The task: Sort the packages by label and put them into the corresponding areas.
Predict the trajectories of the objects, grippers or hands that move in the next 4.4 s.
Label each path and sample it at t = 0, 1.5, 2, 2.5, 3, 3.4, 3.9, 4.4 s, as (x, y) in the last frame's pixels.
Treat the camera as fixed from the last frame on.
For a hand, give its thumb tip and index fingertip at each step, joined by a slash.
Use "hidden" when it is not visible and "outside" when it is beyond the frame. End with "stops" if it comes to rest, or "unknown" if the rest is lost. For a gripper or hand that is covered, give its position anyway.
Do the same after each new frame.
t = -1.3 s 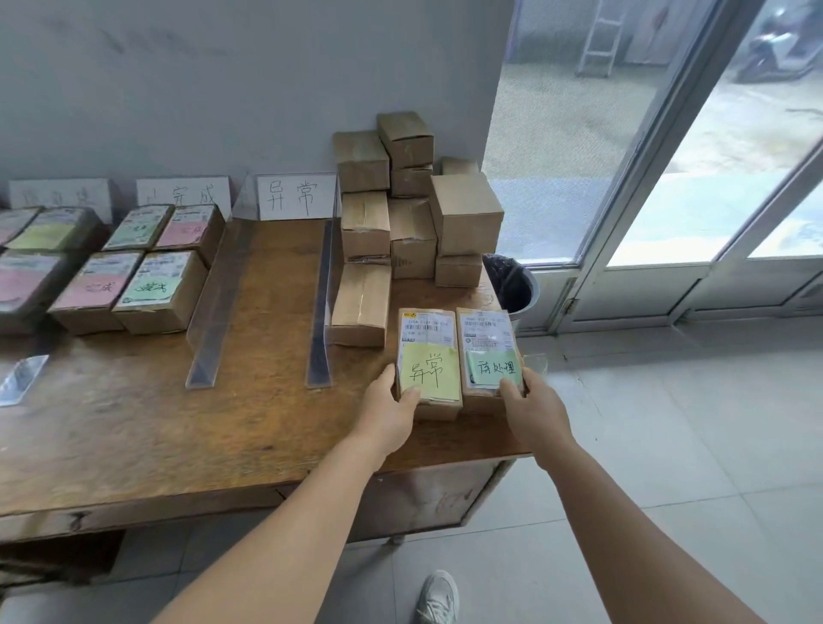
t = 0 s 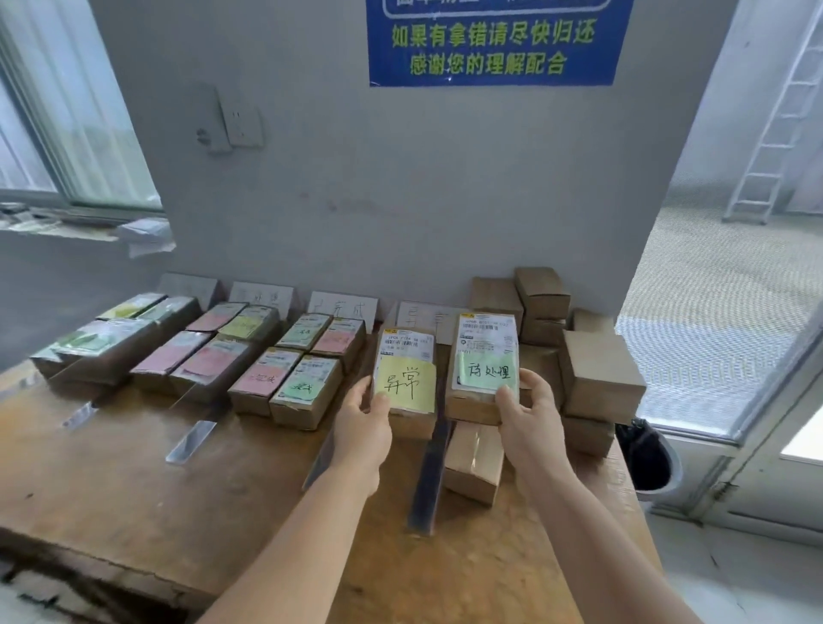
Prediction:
small box with yellow 异常 note: (405, 378) (399, 349) (399, 357) stops
small box with green 待处理 note: (484, 365) (444, 320) (424, 312) (284, 324) (134, 386) (121, 432) (135, 409) (130, 410)
left hand: (382, 389)/(370, 372) (395, 372)/(404, 344) (412, 331)/(397, 293) (242, 341)/(235, 309) (61, 411)/(59, 373) (65, 457)/(69, 448) (81, 437)/(95, 407) (86, 423)/(100, 375)
right hand: (503, 383)/(513, 365) (451, 319)/(463, 310) (430, 311)/(443, 300) (269, 326)/(289, 310) (81, 393)/(117, 370) (64, 461)/(85, 433) (89, 454)/(97, 407) (98, 442)/(128, 387)

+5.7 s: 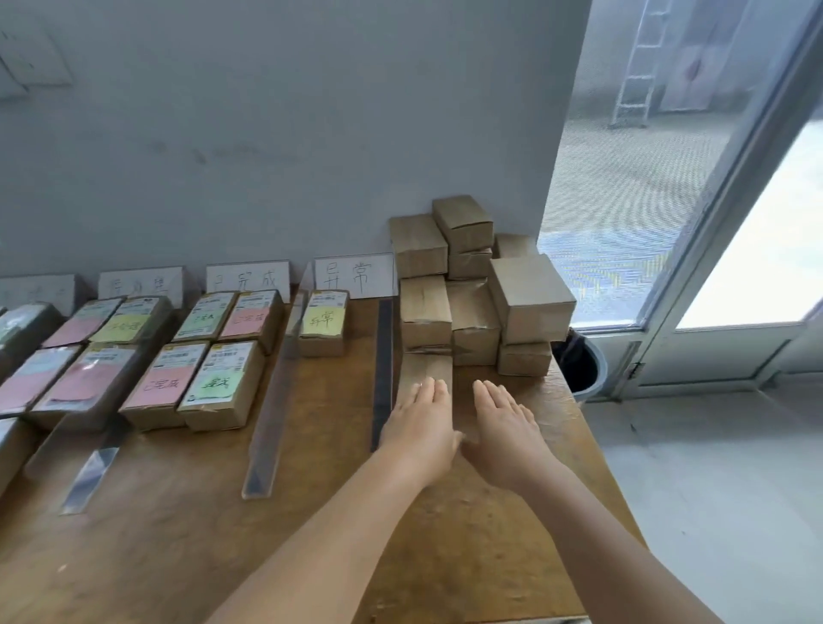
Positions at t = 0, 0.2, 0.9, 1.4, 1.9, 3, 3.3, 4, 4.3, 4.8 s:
large box with green 处理中 note: (531, 297) (531, 297) (527, 296) (537, 297) (540, 375) (545, 418) (549, 403) (550, 402) (559, 403) (560, 408)
small box with green 异常 note: (423, 382) (423, 382) (423, 382) (423, 382) (423, 382) (423, 382) (426, 394) (455, 393) (486, 395) (479, 422)
left hand: (460, 424)/(439, 367) (479, 421)/(456, 369) (536, 309)/(504, 277) (554, 299)/(518, 281) (568, 384)/(541, 397) (523, 426)/(506, 408) (472, 410)/(437, 378) (478, 410)/(451, 384) (472, 415)/(456, 389) (474, 437)/(452, 429)
right hand: (457, 429)/(479, 370) (480, 419)/(505, 364) (549, 309)/(589, 288) (573, 303)/(578, 286) (569, 393)/(566, 394) (584, 457)/(563, 392) (565, 433)/(540, 389) (528, 441)/(531, 386) (525, 457)/(511, 406) (548, 469)/(539, 419)

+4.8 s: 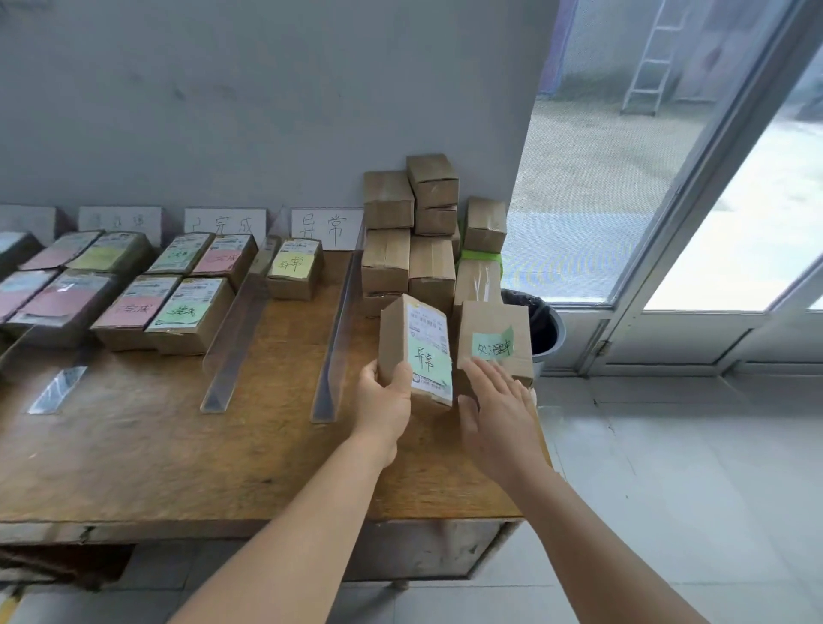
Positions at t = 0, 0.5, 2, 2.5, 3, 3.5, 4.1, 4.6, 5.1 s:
large box with green 处理中 note: (495, 350) (504, 340) (360, 182) (332, 182) (335, 184) (314, 199) (62, 277) outside outside
small box with green 异常 note: (415, 352) (427, 351) (322, 269) (333, 285) (333, 271) stops
left hand: (405, 361)/(391, 357) (414, 346)/(393, 343) (295, 271)/(295, 277) (320, 284)/(297, 290) (324, 285)/(334, 273) (292, 229)/(319, 237) (63, 304)/(113, 287) outside outside
right hand: (464, 389)/(464, 348) (501, 346)/(521, 352) (393, 204)/(416, 199) (374, 201)/(398, 197) (380, 206)/(401, 202) (360, 216)/(386, 206) (190, 282)/(207, 255) outside outside

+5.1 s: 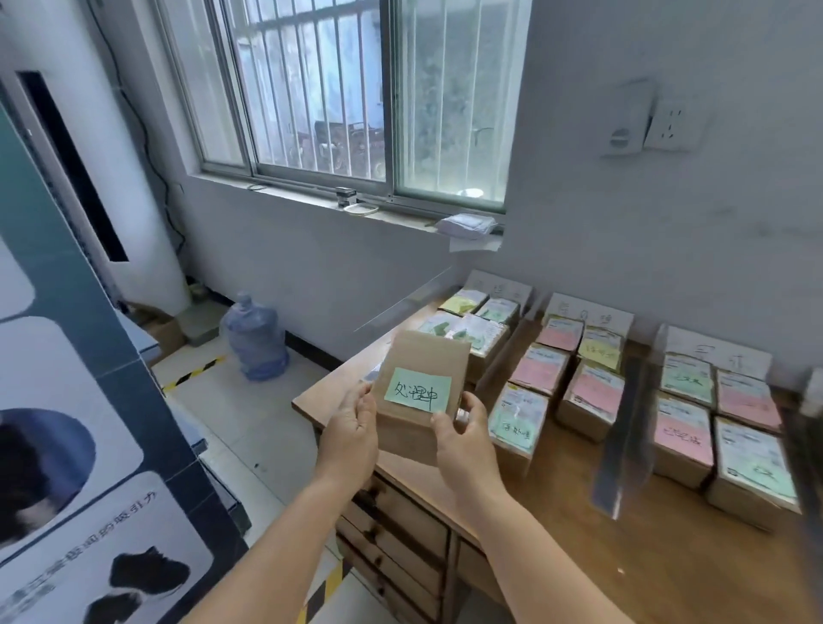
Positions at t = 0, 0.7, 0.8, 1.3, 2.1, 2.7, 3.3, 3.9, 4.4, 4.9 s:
large box with green 处理中 note: (419, 392) (393, 353) (391, 348) (383, 336) (395, 358) hidden hidden hidden hidden hidden
left hand: (368, 390)/(383, 381) (374, 381)/(381, 358) (375, 370)/(385, 349) (379, 369)/(392, 341) (549, 499)/(571, 431) outside outside outside outside outside
right hand: (437, 405)/(461, 383) (396, 391)/(404, 359) (396, 386)/(404, 353) (391, 384)/(410, 348) (569, 524)/(628, 472) outside outside outside outside outside

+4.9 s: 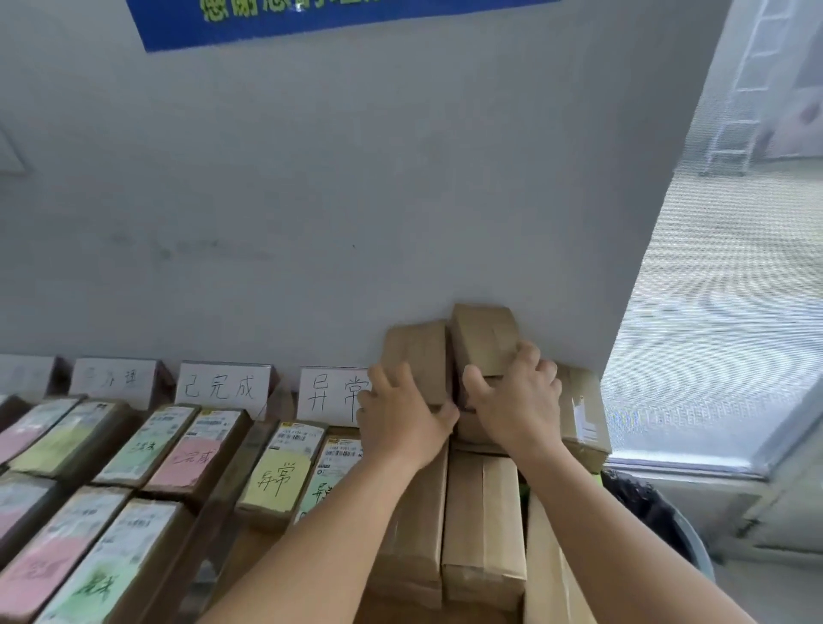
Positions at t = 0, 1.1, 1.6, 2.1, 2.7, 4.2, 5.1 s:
taped box with green 待处理 note: (417, 364) outside outside outside outside hidden outside
small box with green 处理中 note: (489, 349) outside outside outside outside outside outside
left hand: (452, 395)/(401, 362) outside outside outside outside unknown
right hand: (472, 368)/(521, 343) outside outside outside outside unknown

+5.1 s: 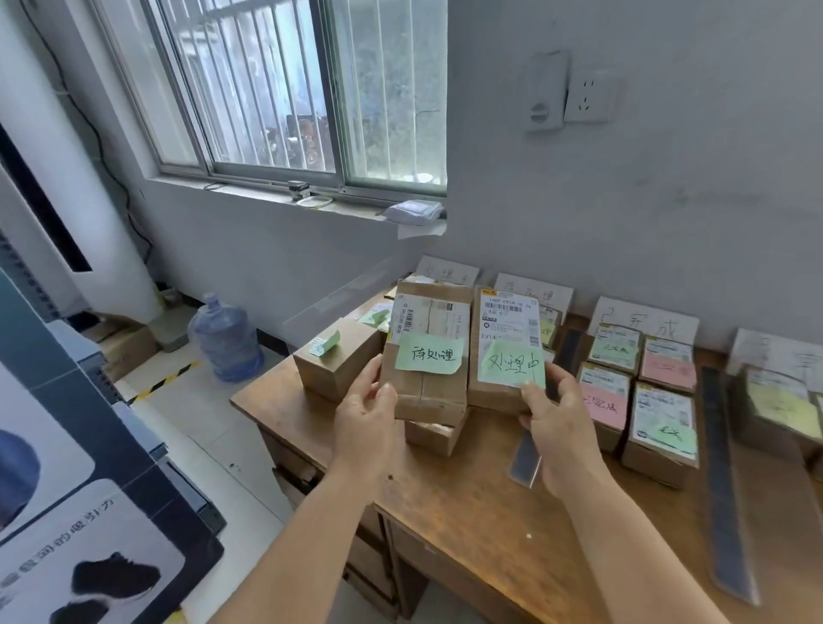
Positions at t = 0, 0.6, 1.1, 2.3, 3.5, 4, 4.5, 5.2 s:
taped box with green 待处理 note: (428, 352) (503, 433) stops
small box with green 处理中 note: (507, 349) (574, 353) (553, 365) (362, 382) (374, 382) (374, 382) (374, 382) hidden
left hand: (389, 384)/(384, 351) (459, 431)/(459, 412) (459, 438)/(458, 444) (327, 390)/(327, 372) (352, 406)/(359, 360) (488, 487)/(495, 413) outside outside
right hand: (529, 380)/(537, 360) (577, 377)/(600, 362) (559, 386)/(574, 373) (351, 396)/(363, 385) (362, 419)/(382, 375) (506, 501)/(540, 436) outside outside

